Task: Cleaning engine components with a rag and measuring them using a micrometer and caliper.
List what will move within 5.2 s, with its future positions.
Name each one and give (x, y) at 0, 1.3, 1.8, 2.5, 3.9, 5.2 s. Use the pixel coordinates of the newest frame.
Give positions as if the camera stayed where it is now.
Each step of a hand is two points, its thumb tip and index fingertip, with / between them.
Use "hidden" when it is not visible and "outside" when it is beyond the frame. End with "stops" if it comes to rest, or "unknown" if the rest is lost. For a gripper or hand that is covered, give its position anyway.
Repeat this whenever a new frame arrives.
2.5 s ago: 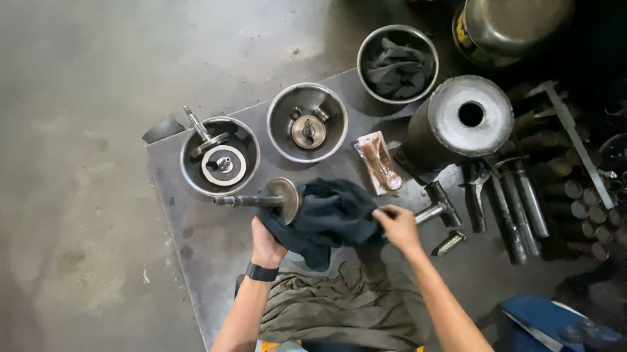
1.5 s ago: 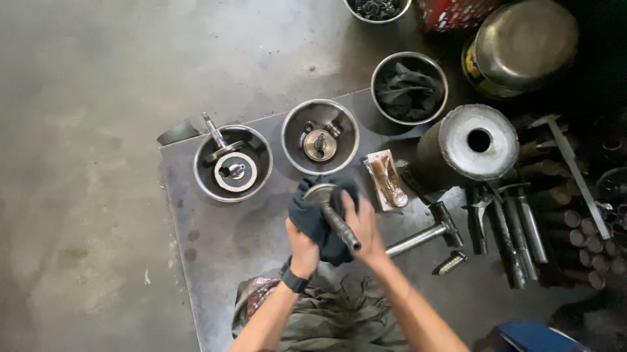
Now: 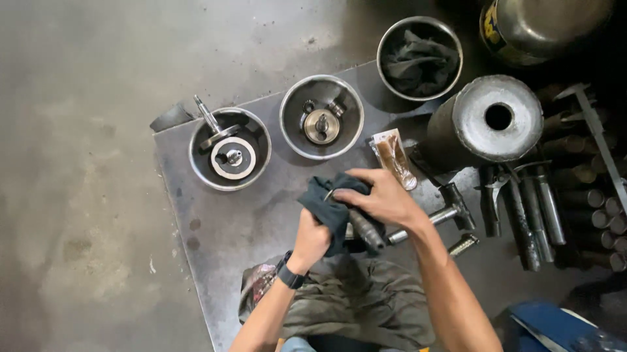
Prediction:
dark teal rag: (328, 205) (330, 201) (357, 201) (364, 185) (327, 226) (309, 219)
steel crankshaft half: (353, 215) (355, 208) (261, 178) (259, 184) (350, 208) (339, 210)
left hand: (330, 208)/(331, 201) (333, 209)/(335, 207) (264, 185)/(271, 174) (257, 186)/(267, 173) (336, 225)/(338, 198) (327, 235)/(330, 208)
right hand: (345, 181)/(346, 184) (346, 184)/(348, 173) (439, 188)/(431, 187) (454, 195)/(441, 175) (348, 225)/(346, 215) (341, 237)/(340, 225)

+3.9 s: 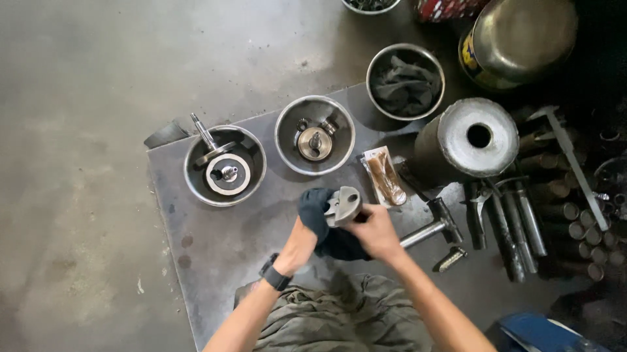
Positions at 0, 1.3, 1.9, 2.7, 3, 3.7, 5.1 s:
dark teal rag: (323, 223) (308, 213) (328, 231) (292, 215) (295, 225) (285, 198) (322, 205)
steel crankshaft half: (344, 206) (335, 206) (306, 201) (272, 196) (283, 204) (321, 190) (300, 213)
left hand: (332, 221)/(333, 196) (326, 227)/(328, 202) (324, 250)/(331, 220) (253, 204)/(252, 196) (254, 196)/(267, 195) (296, 198)/(304, 179) (283, 205)/(300, 189)
right hand: (343, 224)/(340, 215) (337, 233)/(336, 221) (334, 235)/(329, 223) (336, 216)/(334, 203) (340, 213)/(347, 203) (328, 213)/(322, 185) (324, 243)/(321, 227)

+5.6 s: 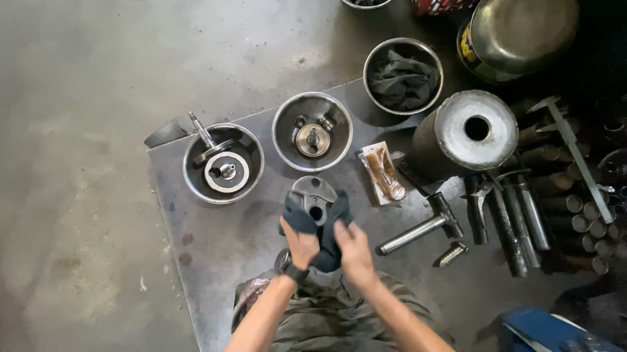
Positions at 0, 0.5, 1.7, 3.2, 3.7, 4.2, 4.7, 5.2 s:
dark teal rag: (325, 230) (327, 237) (334, 211) (346, 238) (350, 234) (341, 238) (323, 209) (358, 156)
steel crankshaft half: (313, 198) (306, 197) (318, 220) (336, 129) (311, 132) (316, 129) stops
left hand: (312, 219)/(300, 202) (294, 211)/(291, 197) (317, 203)/(313, 206) (318, 217)/(328, 227) (318, 219)/(325, 227) (309, 213)/(311, 225) (312, 203)/(313, 186) (349, 158)/(354, 140)
right hand: (344, 217)/(335, 217) (348, 234)/(341, 233) (348, 234)/(343, 219) (346, 136)/(351, 138) (320, 120)/(321, 120) (361, 223)/(346, 177) (348, 224)/(336, 188) (372, 139)/(380, 125)

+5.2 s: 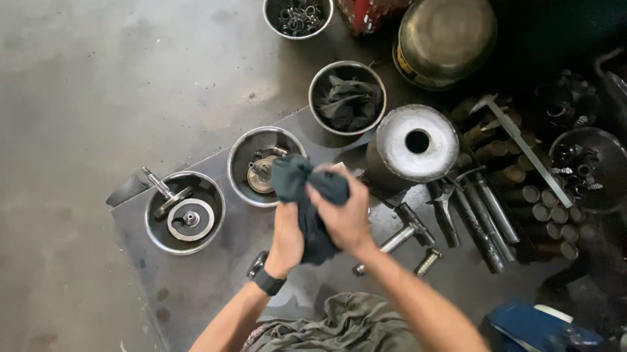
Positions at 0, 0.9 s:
dark teal rag: (309, 200) (344, 85)
left hand: (297, 207)/(301, 185) (310, 226)/(312, 220)
right hand: (310, 189)/(318, 171) (325, 174)/(344, 139)

